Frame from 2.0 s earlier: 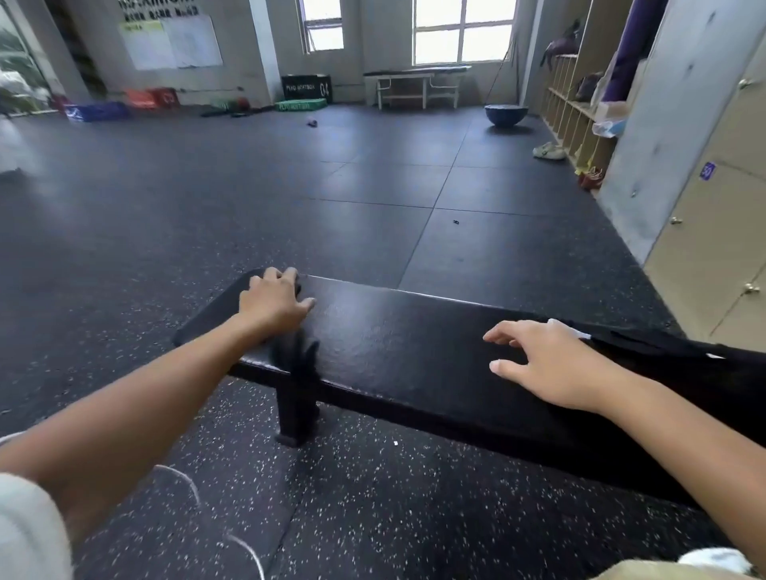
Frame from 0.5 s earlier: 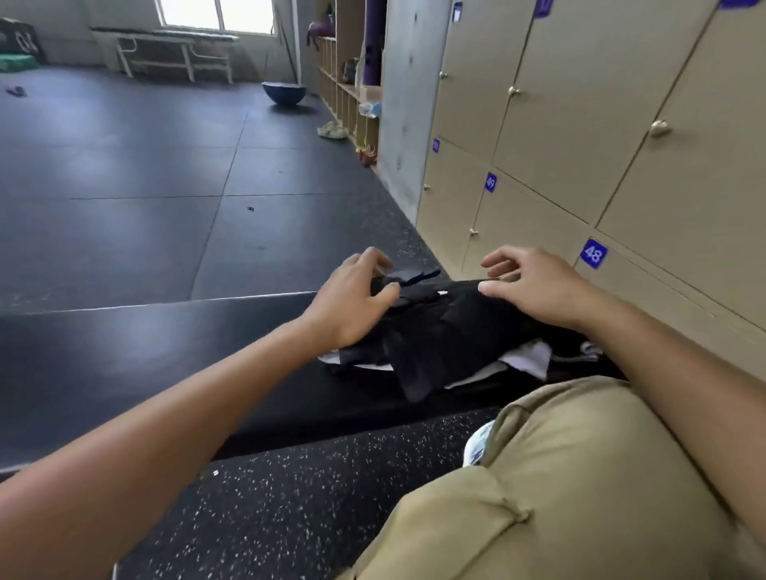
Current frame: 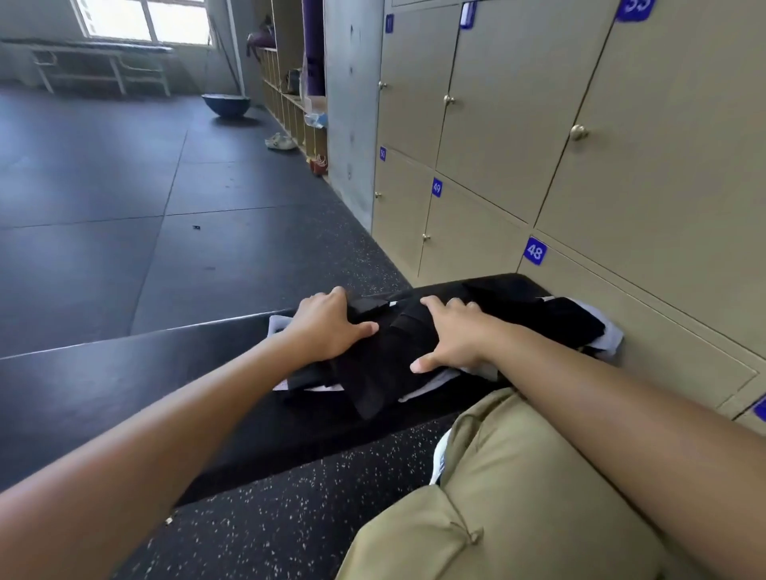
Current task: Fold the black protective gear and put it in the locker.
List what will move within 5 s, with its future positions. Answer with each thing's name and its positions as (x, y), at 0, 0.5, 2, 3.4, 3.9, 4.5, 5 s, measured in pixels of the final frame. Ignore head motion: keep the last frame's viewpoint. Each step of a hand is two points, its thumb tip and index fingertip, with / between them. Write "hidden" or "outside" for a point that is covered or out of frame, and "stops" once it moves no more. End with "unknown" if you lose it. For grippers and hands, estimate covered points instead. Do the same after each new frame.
narrow black strap: (357, 311) (351, 287) (676, 273) outside outside outside outside
black velcro wrist wrap: (425, 313) (431, 309) outside outside outside outside outside
black velcro wrist wrap: hidden (351, 304) (752, 291) outside outside outside outside
left hand: (377, 321)/(343, 308) (343, 300)/(329, 308) (727, 278)/(716, 302) outside outside outside outside
right hand: (409, 368)/(424, 298) (435, 312)/(436, 307) outside outside outside outside outside

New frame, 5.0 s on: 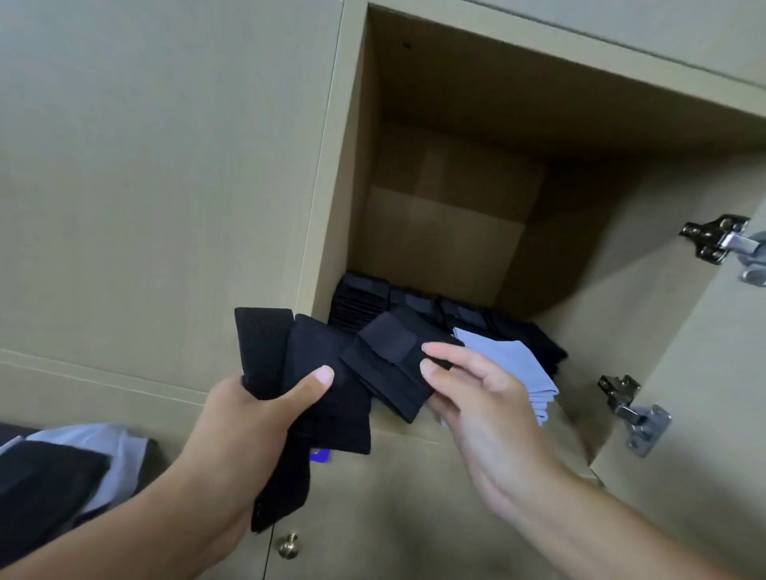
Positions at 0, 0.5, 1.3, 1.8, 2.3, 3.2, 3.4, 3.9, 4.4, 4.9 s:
narrow black strap: (273, 413) (278, 371) (290, 367) (291, 370) (277, 391) (299, 396) (314, 395) (342, 384) (352, 393) (344, 397)
black velcro wrist wrap: (401, 361) (436, 281) (415, 290) (415, 297) stops
black velcro wrist wrap: (329, 389) (324, 395) (332, 404) (330, 410) (330, 406) (379, 363) (410, 327) (474, 282) (472, 297) (463, 306)
left hand: (330, 370)/(326, 384) (330, 385)/(321, 388) (336, 398)/(330, 394) (340, 398)/(332, 393) (329, 385)/(329, 382) (336, 397)/(333, 403) (344, 401)/(347, 406) (357, 419)/(370, 421) (370, 428)/(374, 423) (366, 434)/(362, 422)
right hand: (421, 369)/(419, 354) (449, 287)/(443, 266) (428, 297)/(417, 283) (421, 302)/(421, 294) (395, 318)/(393, 298) (397, 367)/(388, 343) (425, 324)/(416, 303) (489, 283)/(478, 267) (496, 298)/(477, 284) (481, 307)/(478, 302)

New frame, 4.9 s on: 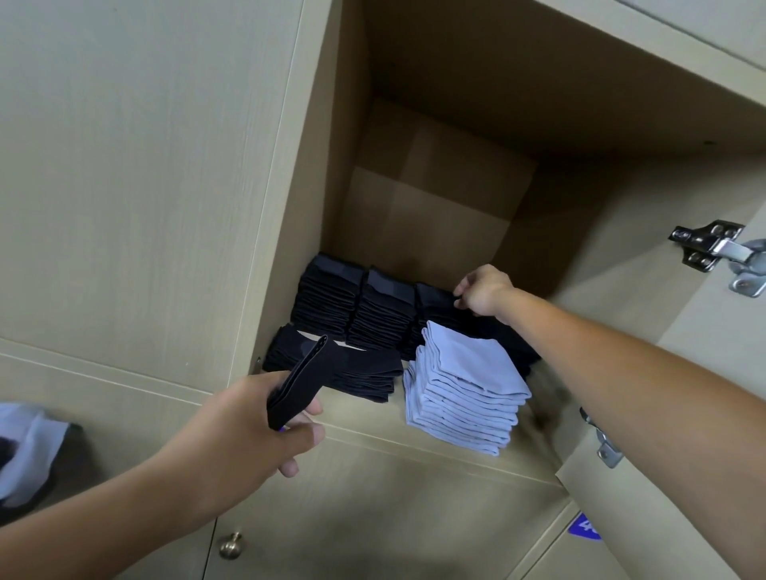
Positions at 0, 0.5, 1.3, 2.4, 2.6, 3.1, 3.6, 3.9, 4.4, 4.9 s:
narrow black strap: (297, 389) (290, 386) (268, 439) (258, 464) (261, 450) (335, 341) (328, 352) (326, 355) (318, 364) (318, 364)
left hand: (318, 431)/(315, 417) (334, 412)/(312, 411) (284, 394)/(296, 402) (257, 444)/(244, 414) (254, 415)/(235, 402) (242, 404)/(225, 419) (242, 420)/(225, 434) (243, 420)/(225, 436) (204, 399)/(182, 410) (60, 390)/(31, 394)
right hand: (458, 301)/(456, 296) (413, 292)/(403, 296) (324, 392)/(332, 410) (269, 488)/(283, 454) (285, 470)/(292, 435) (353, 373)/(350, 333) (340, 380)/(333, 342) (337, 384)/(328, 344) (314, 372)/(315, 354) (192, 476)/(202, 456)

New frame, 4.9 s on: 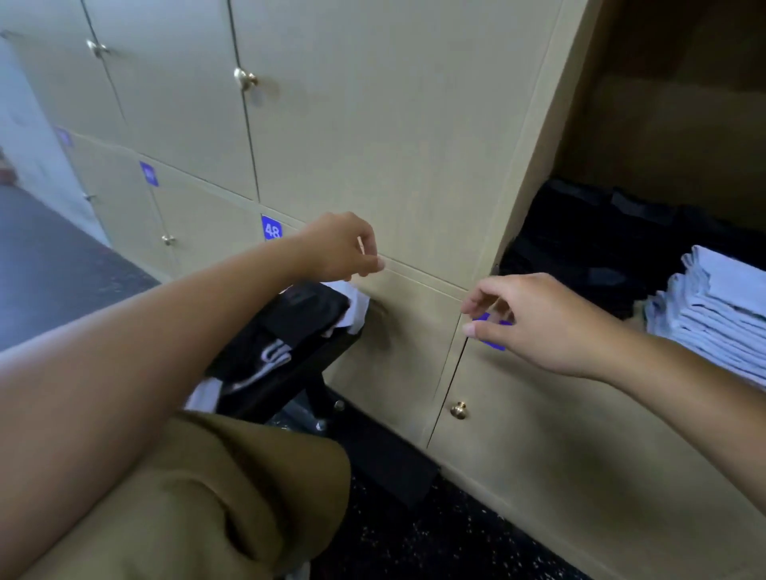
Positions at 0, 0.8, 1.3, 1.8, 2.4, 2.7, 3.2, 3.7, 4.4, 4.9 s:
black knee sleeve: (305, 311) (305, 311) (302, 298) (343, 243) (395, 241) (433, 261) (522, 278) (584, 281) (638, 210) (751, 181)
black knee sleeve: hidden (247, 308) (245, 301) (246, 274) (300, 241) (361, 232) (488, 230) (554, 263) (587, 252) (626, 275)
left hand: (382, 264)/(368, 264) (247, 323)/(240, 301) (246, 327)/(235, 303) (228, 266)/(224, 273) (290, 202)/(285, 231) (375, 192)/(360, 227) (498, 187)/(519, 228) (566, 212)/(582, 227) (593, 189)/(594, 202) (624, 230)/(624, 240)
right hand: (460, 327)/(465, 318) (304, 354)/(299, 314) (294, 290)/(298, 292) (355, 212)/(354, 224) (436, 194)/(418, 198) (487, 199)/(470, 199) (590, 210)/(574, 211) (667, 214)/(648, 232) (696, 212)/(685, 205) outside

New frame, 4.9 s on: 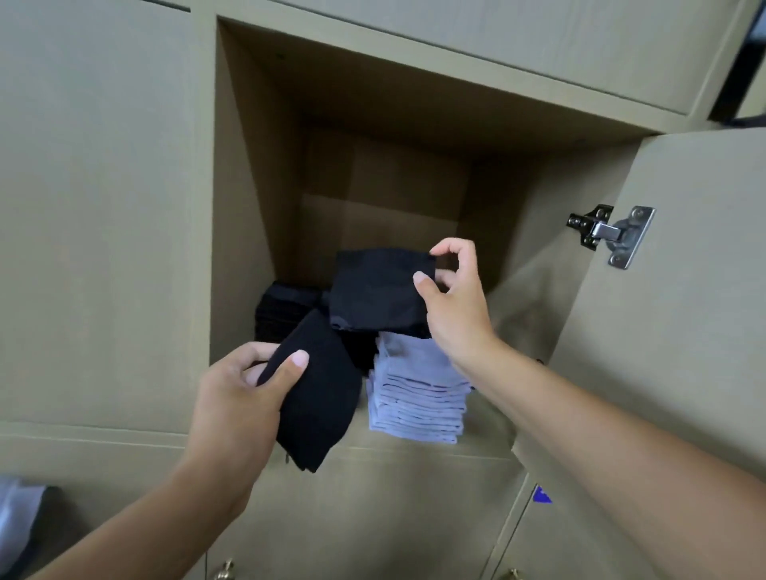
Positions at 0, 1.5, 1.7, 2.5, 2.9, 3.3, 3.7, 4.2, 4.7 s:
black knee sleeve: (383, 291) (449, 312) (452, 319) (451, 330) stops
black knee sleeve: (314, 392) (320, 418) (317, 418) (277, 410) (278, 390) (288, 425) (316, 401) (359, 344) (451, 276)
left hand: (302, 352)/(305, 361) (325, 380)/(327, 383) (320, 376)/(321, 383) (274, 358)/(276, 362) (255, 350)/(263, 351) (276, 380)/(278, 375) (291, 393)/(297, 384) (317, 381)/(307, 377) (337, 413)/(332, 414)
right hand: (422, 276)/(427, 258) (460, 309)/(458, 299) (461, 300)/(456, 293) (329, 355)/(328, 343) (304, 385)/(297, 378) (318, 402)/(325, 367) (348, 372)/(331, 354) (380, 328)/(369, 315) (463, 271)/(457, 259)

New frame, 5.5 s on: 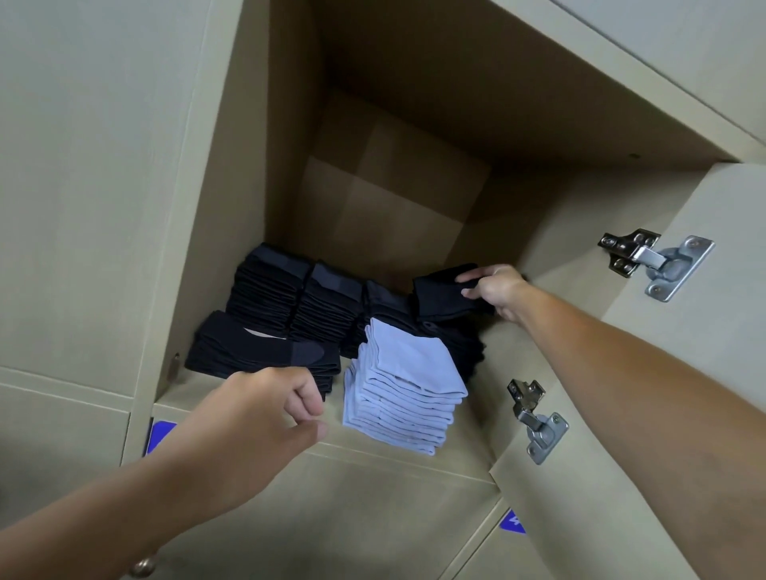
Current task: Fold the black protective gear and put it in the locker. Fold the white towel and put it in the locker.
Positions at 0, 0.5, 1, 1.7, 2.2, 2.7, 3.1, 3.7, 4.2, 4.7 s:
black knee sleeve: (452, 293) (452, 307) (449, 319) (452, 327) (455, 336) hidden hidden hidden hidden hidden
left hand: (325, 420)/(317, 417) (325, 426)/(315, 422) (322, 430)/(310, 425) (255, 423)/(247, 420) (188, 429)/(170, 433) outside outside outside outside outside
right hand: (465, 297)/(456, 285) (467, 306)/(463, 297) (436, 304)/(443, 312) (415, 296)/(414, 303) (306, 353)/(304, 357) (153, 485)/(152, 466) (66, 487)/(63, 455) (45, 499)/(52, 471) (59, 477)/(65, 448) (94, 431)/(101, 413)

